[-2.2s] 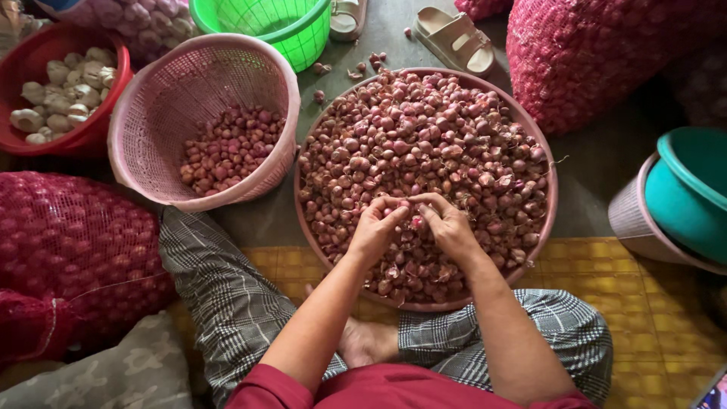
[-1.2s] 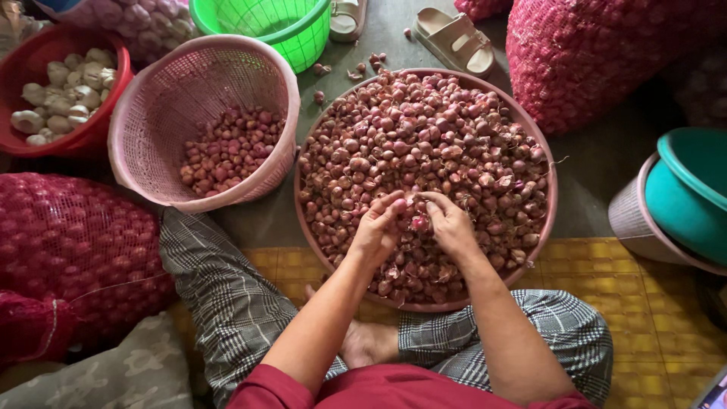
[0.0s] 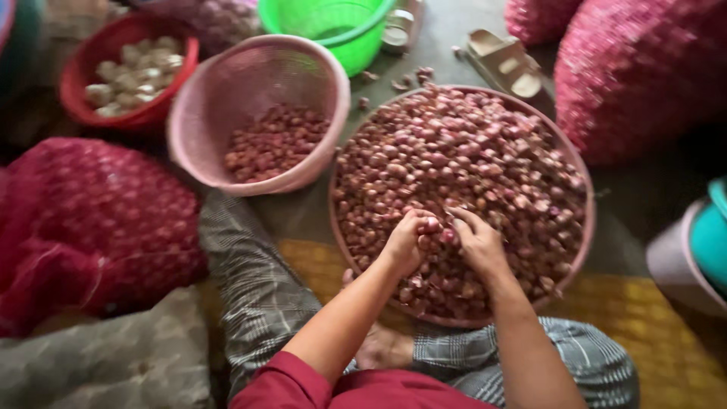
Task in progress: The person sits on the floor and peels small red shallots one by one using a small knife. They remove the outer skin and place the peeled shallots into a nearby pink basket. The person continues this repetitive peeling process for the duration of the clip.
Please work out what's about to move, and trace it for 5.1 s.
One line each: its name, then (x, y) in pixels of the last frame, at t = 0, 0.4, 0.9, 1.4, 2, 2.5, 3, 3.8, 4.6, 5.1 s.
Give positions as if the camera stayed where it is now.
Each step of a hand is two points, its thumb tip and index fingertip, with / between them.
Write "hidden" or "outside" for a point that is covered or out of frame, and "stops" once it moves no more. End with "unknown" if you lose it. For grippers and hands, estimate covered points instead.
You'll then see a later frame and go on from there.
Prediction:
small red shallot: hidden hidden (392, 170) (427, 211) (438, 207) (443, 211) (435, 214) (432, 216) (425, 215) (432, 221)
left hand: (426, 217)/(429, 217) (341, 111)/(307, 83) (399, 171)/(399, 162) (431, 210)/(430, 213) (432, 205)/(430, 204) (437, 217)/(441, 207) (428, 213)/(433, 212) (430, 218)/(428, 214) (433, 226)/(422, 207) (433, 231)/(431, 216)
right hand: (456, 222)/(449, 210) (463, 216)/(453, 206) (455, 215)/(452, 205) (435, 224)/(441, 213) (441, 216)/(444, 200) (447, 211)/(447, 210) (445, 218)/(443, 212) (442, 224)/(437, 221) (447, 227)/(438, 211) (449, 227)/(438, 214)

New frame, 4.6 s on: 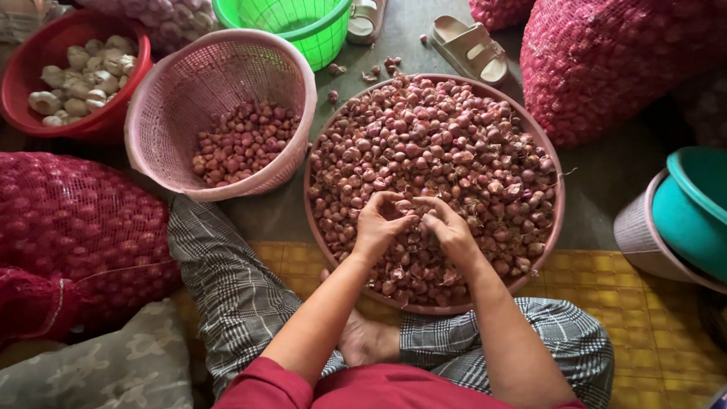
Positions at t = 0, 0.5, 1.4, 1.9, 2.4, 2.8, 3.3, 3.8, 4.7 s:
small knife with teal handle: (425, 212) (422, 215) (425, 217) (445, 203) (456, 208) (445, 217) (429, 212) (429, 210) (451, 206)
left hand: (413, 217)/(401, 199) (413, 222)/(410, 207) (406, 220)/(404, 202) (399, 193)/(399, 190) (423, 192)/(418, 183) (414, 201)/(414, 196) (411, 203)/(412, 199) (417, 208)/(415, 203) (336, 144)/(335, 150)
right hand: (426, 217)/(416, 202) (428, 217)/(417, 205) (429, 220)/(415, 207) (451, 204)/(442, 190) (441, 209)/(446, 194) (443, 206)/(440, 190) (428, 213)/(426, 198) (428, 211)/(425, 204) (437, 206)/(440, 206)

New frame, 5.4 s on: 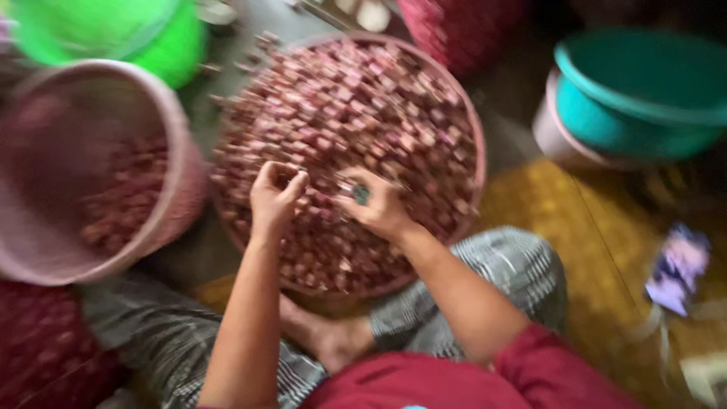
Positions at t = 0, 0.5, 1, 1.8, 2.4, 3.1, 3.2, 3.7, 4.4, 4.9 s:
small knife with teal handle: (359, 192) (370, 182) (374, 188) (362, 188) (360, 185) (360, 181) (365, 186) (353, 192) (360, 192) (347, 196)
small red shallot: (298, 173) (347, 184) (357, 189) (349, 183) (354, 186) hidden hidden hidden hidden hidden
small red shallot: hidden hidden hidden hidden hidden (321, 189) (323, 190) (336, 195) (343, 205) (325, 194)
left hand: (305, 171)/(295, 170) (343, 185)/(339, 182) (350, 187)/(351, 187) (341, 186)/(339, 180) (351, 192)/(349, 187) (329, 200)/(324, 187) (326, 196)/(323, 187) (335, 192)/(334, 189) (353, 223)/(352, 218) (318, 193)/(323, 195)
right hand: (341, 198)/(342, 178) (355, 182)/(358, 184) (356, 197)/(355, 185) (361, 192)/(351, 172) (364, 182)/(358, 180) (361, 181)/(353, 172) (351, 194)/(349, 178) (339, 201)/(338, 187) (347, 203)/(347, 188) (334, 202)/(337, 191)

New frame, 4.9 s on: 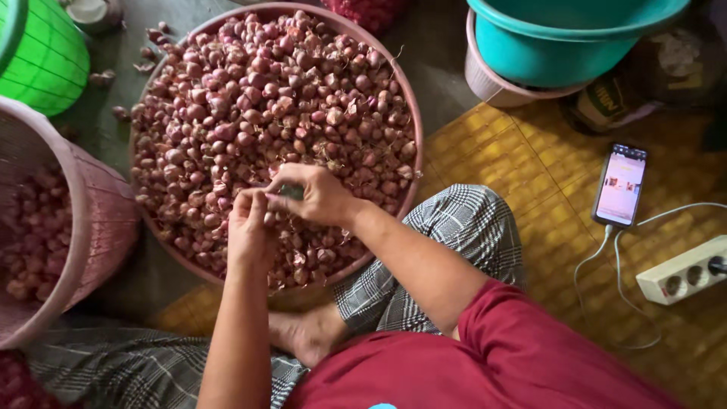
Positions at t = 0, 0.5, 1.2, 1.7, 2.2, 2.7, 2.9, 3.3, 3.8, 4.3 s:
small knife with teal handle: (285, 190) (298, 180) (317, 158) (288, 184) (299, 179) (308, 174) (306, 170) (300, 188) (293, 193) (309, 174)
small red shallot: (262, 193) (280, 192) (302, 178) (280, 183) (291, 183) hidden hidden hidden hidden hidden
small red shallot: hidden hidden hidden hidden hidden hidden (233, 190) (285, 193) (271, 200) (293, 189)
left hand: (256, 193)/(263, 194) (281, 194)/(279, 187) (299, 186)/(301, 179) (282, 185)/(275, 182) (297, 186)/(293, 186) (251, 193)/(246, 195) (252, 201)/(246, 198) (283, 200)/(283, 195) (269, 198)/(273, 203) (292, 198)/(289, 193)
right hand: (272, 200)/(273, 187) (282, 191)/(282, 172) (305, 168)/(302, 166) (294, 189)/(280, 173) (304, 183)/(298, 180) (301, 170)/(288, 158) (306, 175)/(294, 166) (283, 200)/(282, 195) (277, 205)/(277, 195) (294, 181)/(294, 180)

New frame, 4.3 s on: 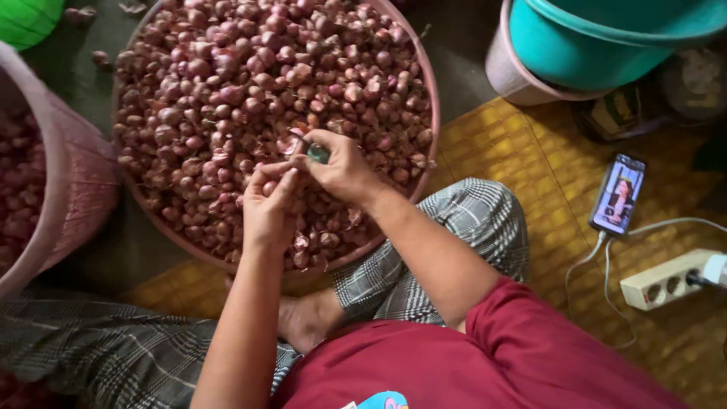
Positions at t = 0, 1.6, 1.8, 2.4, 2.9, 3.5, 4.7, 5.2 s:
small knife with teal handle: (314, 150) (328, 151) (324, 144) (306, 155) (293, 163) (300, 156) (309, 157) (312, 162)
left hand: (292, 175)/(289, 168) (77, 123)/outside (158, 139)/(121, 131) (281, 171)/(269, 161) (281, 167)/(274, 164) (294, 171)/(287, 167) (288, 165)/(291, 162) (278, 167)/(272, 154)
right hand: (298, 156)/(297, 155) (319, 138)/(302, 128) (312, 134)/(302, 119) (294, 170)/(289, 158) (291, 169)/(280, 157) (301, 158)/(297, 160) (292, 170)/(290, 165) (304, 150)/(288, 140)

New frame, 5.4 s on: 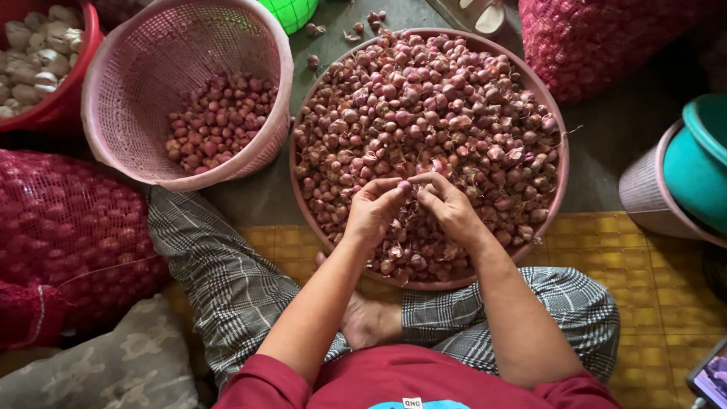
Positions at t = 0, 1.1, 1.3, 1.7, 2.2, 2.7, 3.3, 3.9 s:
small knife with teal handle: (423, 190) (445, 182) (443, 183) (424, 196) (430, 198) (418, 191) stops
small red shallot: hidden hidden (385, 182) (385, 197) (406, 200) (409, 186) (416, 188) (410, 188)
left hand: (395, 189)/(396, 181) (368, 167)/(370, 172) (388, 185)/(385, 182) (387, 194)/(383, 190) (399, 199)/(402, 200) (401, 186)/(402, 183) (410, 193)/(409, 189) (399, 191)/(399, 183)
right hand: (418, 192)/(409, 182) (428, 185)/(429, 178) (427, 186)/(433, 166) (408, 199)/(414, 181) (417, 199)/(418, 194) (420, 196)/(413, 180) (424, 191)/(420, 184) (427, 194)/(417, 186)

